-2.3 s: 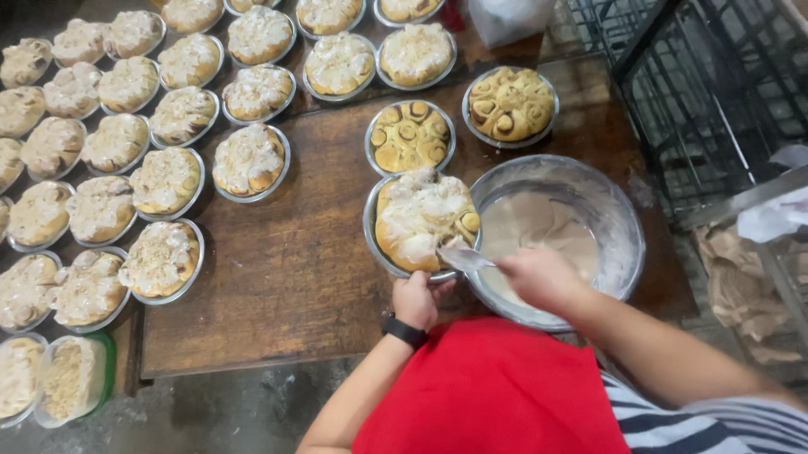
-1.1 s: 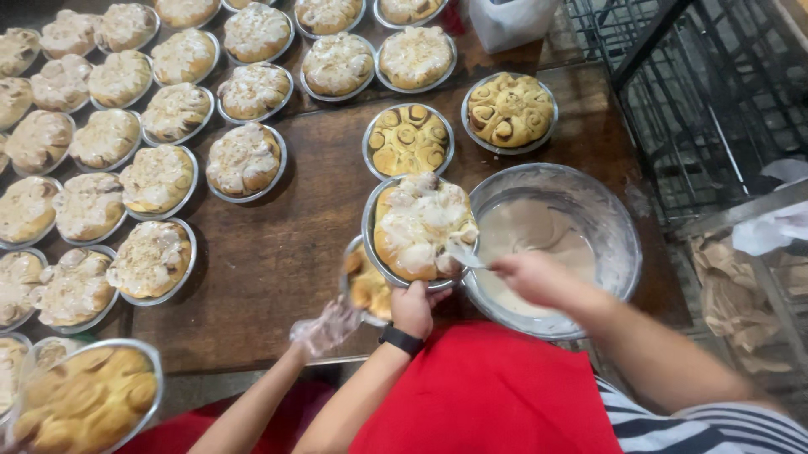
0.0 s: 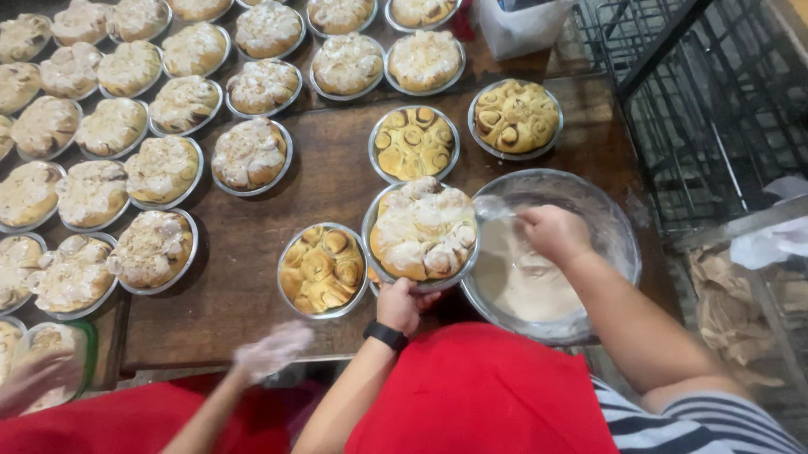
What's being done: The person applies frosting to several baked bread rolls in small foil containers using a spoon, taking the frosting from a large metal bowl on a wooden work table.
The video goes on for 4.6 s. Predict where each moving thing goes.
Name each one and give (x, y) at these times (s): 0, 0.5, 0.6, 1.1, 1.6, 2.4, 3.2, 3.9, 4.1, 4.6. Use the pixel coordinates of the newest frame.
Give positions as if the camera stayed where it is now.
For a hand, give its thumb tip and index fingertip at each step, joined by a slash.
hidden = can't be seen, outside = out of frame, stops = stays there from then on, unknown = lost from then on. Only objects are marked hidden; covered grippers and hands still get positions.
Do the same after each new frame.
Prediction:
metal spoon: (497, 209) (485, 231) (485, 235) (495, 211) (480, 222) (485, 249) (495, 241) (481, 275) (487, 273) (518, 305)
round foil pan of frosted rolls: (422, 235) (422, 237) (428, 239) (428, 239) (430, 231) (430, 237) (410, 245) (96, 324) stops
left hand: (411, 280)/(417, 263) (411, 278)/(411, 255) (411, 280)/(409, 256) (418, 282)/(414, 257) (421, 274)/(428, 258) (421, 276)/(424, 256) (402, 279)/(402, 259) (266, 304)/(280, 297) (333, 293)/(334, 293) (327, 289)/(301, 265)
right hand: (523, 224)/(519, 216) (512, 234)/(508, 226) (502, 241)/(499, 243) (527, 227)/(523, 216) (504, 244)/(497, 236) (513, 251)/(502, 247) (527, 254)/(523, 250) (503, 291)/(499, 282) (511, 294)/(507, 288) (533, 317)/(527, 310)

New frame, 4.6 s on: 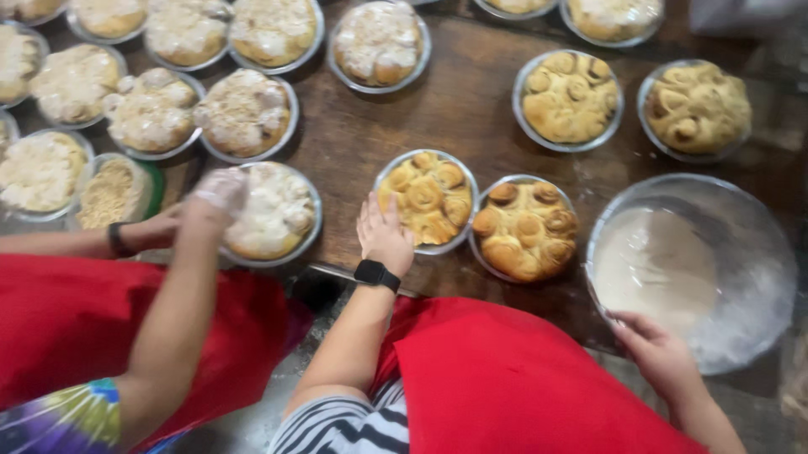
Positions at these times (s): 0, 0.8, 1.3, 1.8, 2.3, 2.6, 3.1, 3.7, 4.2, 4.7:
metal spoon: (603, 311) (622, 282) (602, 264) (625, 246) (677, 246) (677, 249) (626, 242) (585, 264) (604, 250) (650, 256)
round foil pan of golden rolls: (425, 201) (425, 201) (425, 201) (425, 201) (388, 214) (445, 221) (600, 258) (666, 282) (671, 284) (670, 291)
left hand: (404, 229)/(385, 196) (496, 219)/(488, 197) (500, 270)/(498, 233) (418, 240)/(420, 243) (362, 244)/(360, 237) (374, 269)/(372, 244) (486, 277)/(482, 218) (533, 279)/(540, 221) (550, 272)/(564, 219) (547, 269)/(561, 217)
right hand: (619, 330)/(610, 319) (646, 320)/(634, 307) (628, 297)/(616, 287) (634, 272)/(625, 267) (701, 270)/(700, 260) (695, 266)/(688, 261) (662, 263)/(652, 256) (641, 288)/(629, 282) (651, 279)/(636, 267) (706, 278)/(682, 263)

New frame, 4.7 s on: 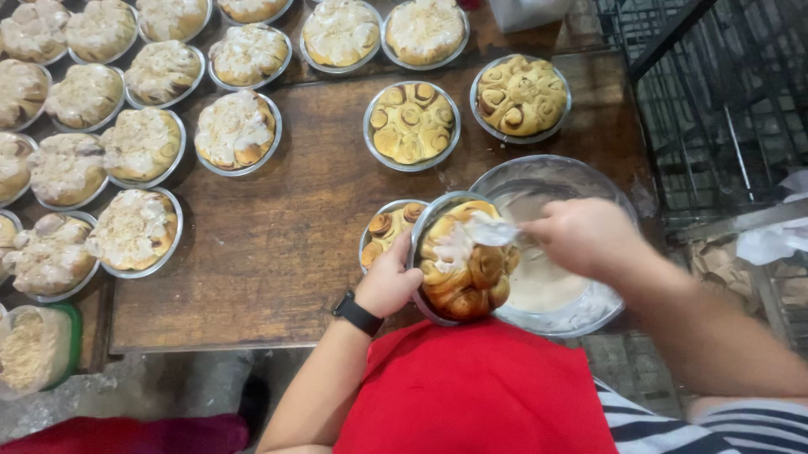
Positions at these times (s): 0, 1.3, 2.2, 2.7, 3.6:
metal spoon: (497, 231) (540, 234) (490, 230) (504, 253) (472, 243)
round foil pan of golden rolls: (463, 259) (442, 259) (448, 259) (442, 261) (444, 252)
left hand: (418, 269)/(418, 220) (398, 299)/(385, 245) (400, 296)/(386, 243) (400, 299)/(385, 243) (407, 295)/(386, 243)
right hand: (542, 235)/(523, 228) (578, 252)/(568, 252) (527, 240)/(520, 232) (543, 260)/(533, 250) (519, 259)/(496, 245)

